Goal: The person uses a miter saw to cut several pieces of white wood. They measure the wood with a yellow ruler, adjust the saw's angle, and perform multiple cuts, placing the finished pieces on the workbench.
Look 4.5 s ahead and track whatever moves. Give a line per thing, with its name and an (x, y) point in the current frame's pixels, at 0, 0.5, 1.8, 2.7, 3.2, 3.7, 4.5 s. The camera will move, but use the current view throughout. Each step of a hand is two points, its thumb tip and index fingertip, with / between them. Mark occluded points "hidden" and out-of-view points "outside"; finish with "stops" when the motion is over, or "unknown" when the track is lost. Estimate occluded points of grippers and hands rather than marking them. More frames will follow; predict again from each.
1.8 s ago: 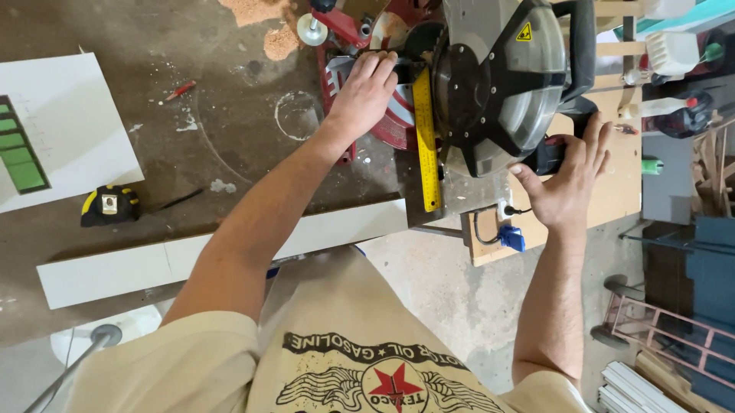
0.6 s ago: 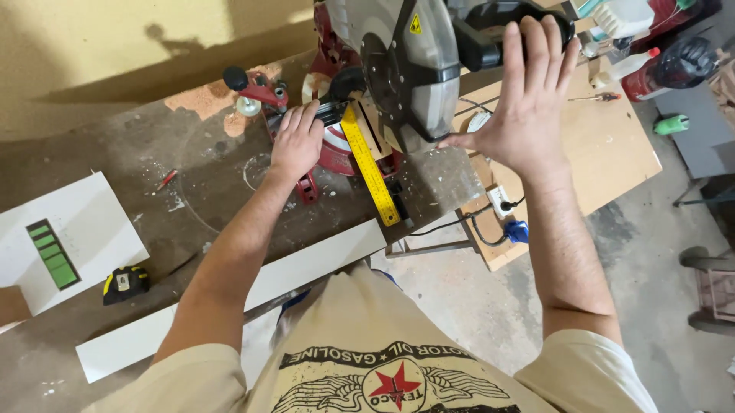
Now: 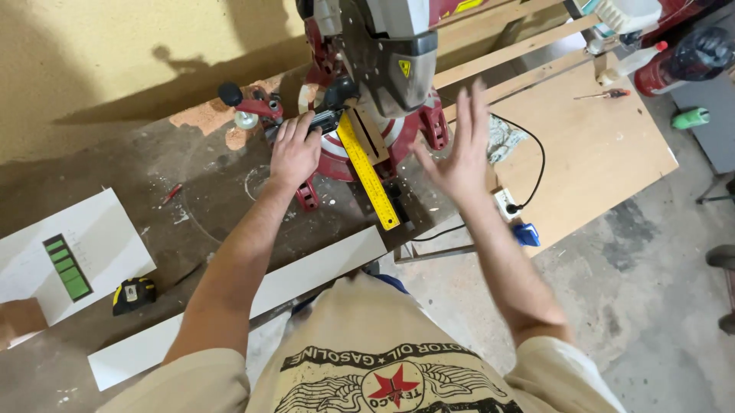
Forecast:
red and grey miter saw: (379, 67) (379, 67) (379, 67) (379, 67) (385, 71) (391, 77) (385, 104)
right hand: (406, 143)/(458, 100) (397, 208)/(394, 206) (387, 205)/(391, 208) (416, 180)/(411, 187) unknown

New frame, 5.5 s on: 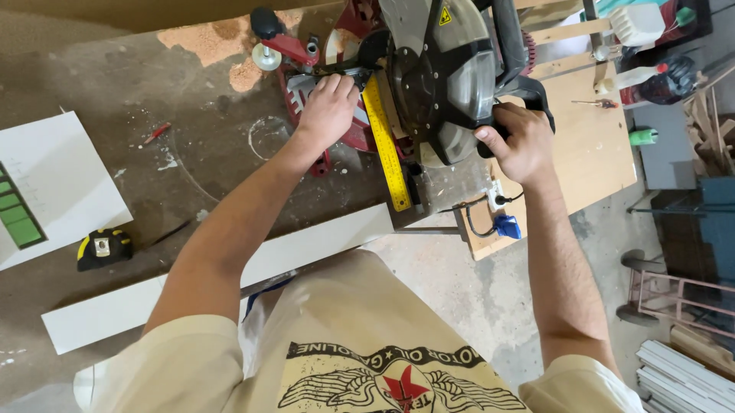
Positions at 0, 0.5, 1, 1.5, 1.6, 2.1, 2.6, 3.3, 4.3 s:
yellow try square ruler: (382, 138) (391, 134) (393, 134) (395, 134) (395, 133) (394, 133) (397, 133) (397, 133) (370, 144)
red and grey miter saw: (442, 80) (441, 80) (441, 80) (441, 80) (442, 80) (440, 80) (442, 80) (442, 81) (462, 73)
left hand: (345, 97)/(350, 91) (360, 95)/(357, 88) (358, 94)/(359, 90) (360, 93)/(362, 87) (360, 94)/(362, 88) (361, 94)/(362, 88) (361, 96)/(363, 88) (359, 94)/(362, 89) (333, 101)/(336, 93)
right hand: (479, 130)/(501, 135) (479, 131)/(498, 132) (478, 130)/(497, 131) (478, 131)/(497, 132) (477, 131)/(498, 133) (477, 131)/(493, 128) (478, 131)/(494, 130) (477, 130)/(496, 130) (487, 149)/(528, 77)

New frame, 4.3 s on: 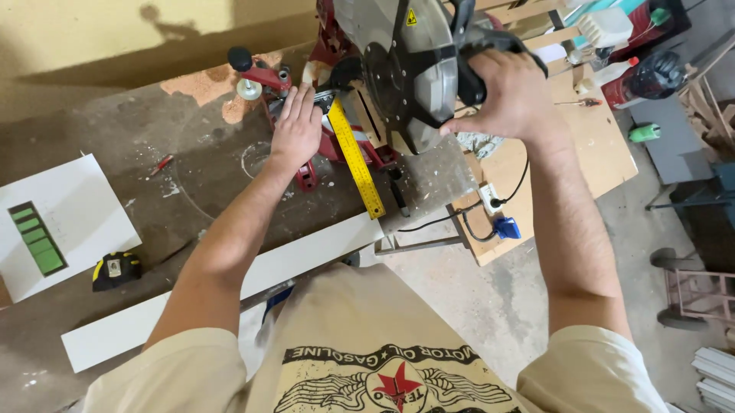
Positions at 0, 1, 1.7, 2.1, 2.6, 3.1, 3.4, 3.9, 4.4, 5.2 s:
yellow try square ruler: (350, 154) (338, 157) (327, 169) (327, 169) (329, 174) (325, 175) (315, 184) (316, 186) stops
left hand: (312, 118)/(314, 111) (304, 128)/(309, 128) (310, 119)/(311, 115) (306, 120)/(317, 94) (310, 124)/(322, 103) (311, 124)/(323, 103) (303, 130)/(317, 111) (302, 131)/(316, 110) (304, 134)/(313, 109) (365, 184)/(403, 153)
right hand: (439, 132)/(466, 66) (421, 103)/outside (361, 219)/(374, 232) (352, 212)/(362, 219) (364, 205)/(376, 215) (388, 186)/(400, 196) (380, 201)/(389, 214) (389, 180)/(379, 202) stops

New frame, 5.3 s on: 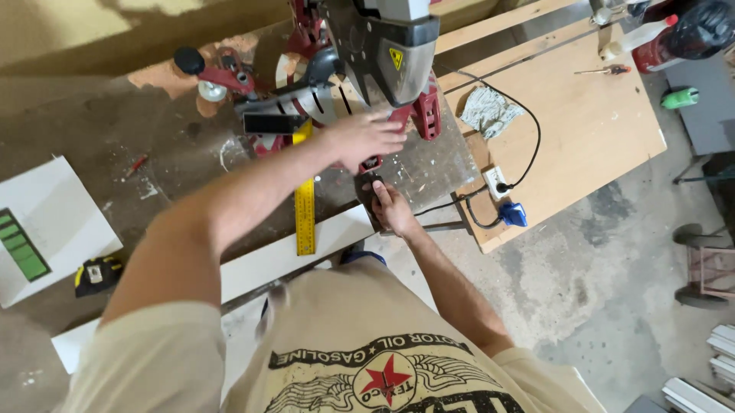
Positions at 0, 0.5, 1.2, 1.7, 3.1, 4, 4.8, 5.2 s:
yellow try square ruler: (304, 193) (304, 193) (304, 193) (304, 193) (304, 193) (304, 193) (304, 193) (310, 173)
left hand: (348, 172)/(396, 147) (341, 165)/(385, 147) (342, 166)/(385, 146) (344, 165)/(384, 148) (342, 163)/(381, 148) (345, 164)/(380, 149) (345, 158)/(365, 124) (282, 133)/(283, 118)
right hand: (377, 180)/(370, 191) (375, 178)/(368, 190) (374, 180)/(368, 191) (376, 180)/(370, 188) (364, 190)/(371, 196) (403, 108)/(400, 124) (405, 107)/(400, 119) (398, 126)/(402, 125)

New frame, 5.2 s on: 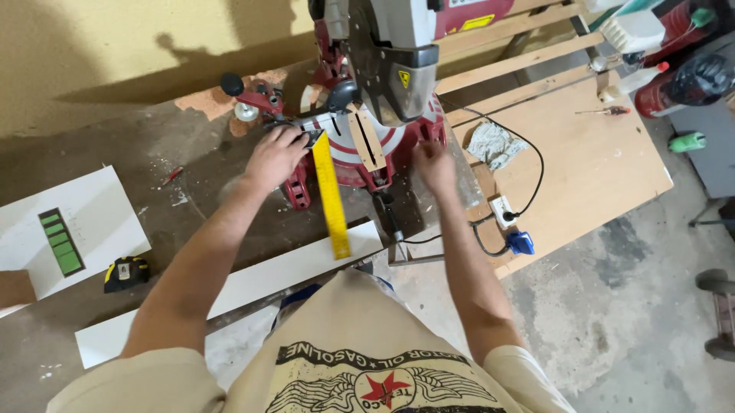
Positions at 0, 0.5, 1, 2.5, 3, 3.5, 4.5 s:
yellow try square ruler: (328, 188) (346, 175) (356, 175) (367, 166) (372, 166) stops
red and grey miter saw: (379, 75) hidden hidden (374, 107) (365, 107) (363, 108) (353, 108)
left hand: (306, 151)/(308, 138) (317, 137)/(315, 133) (327, 132)/(322, 135) (333, 126)/(331, 129) (331, 136)/(337, 129) (330, 134)/(336, 129) (333, 142)/(358, 122)

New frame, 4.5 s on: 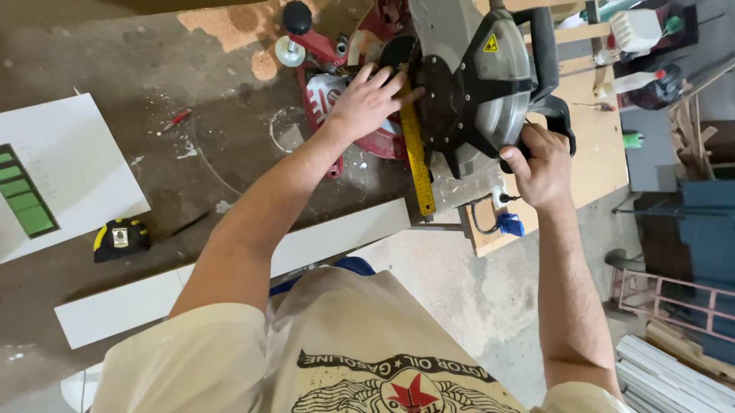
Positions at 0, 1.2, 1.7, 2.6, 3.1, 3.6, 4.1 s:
yellow try square ruler: (413, 140) (413, 138) (414, 140) (403, 142) (374, 150) (369, 148) (374, 130)
red and grey miter saw: (469, 92) (466, 93) (467, 94) (478, 77) (475, 71) (479, 63) (488, 60)
left hand: (378, 108)/(415, 91) (380, 94)/(391, 80) (378, 97)/(390, 84) (371, 103)/(379, 94) (343, 104)/(343, 98) (328, 111)/(331, 108) (395, 165)/(400, 147)
right hand: (504, 151)/(524, 154) (504, 154)/(518, 142) (504, 154)/(519, 147) (524, 149)/(541, 113) (528, 156)/(610, 66) (540, 160)/(665, 37) (578, 180)/(661, 55)

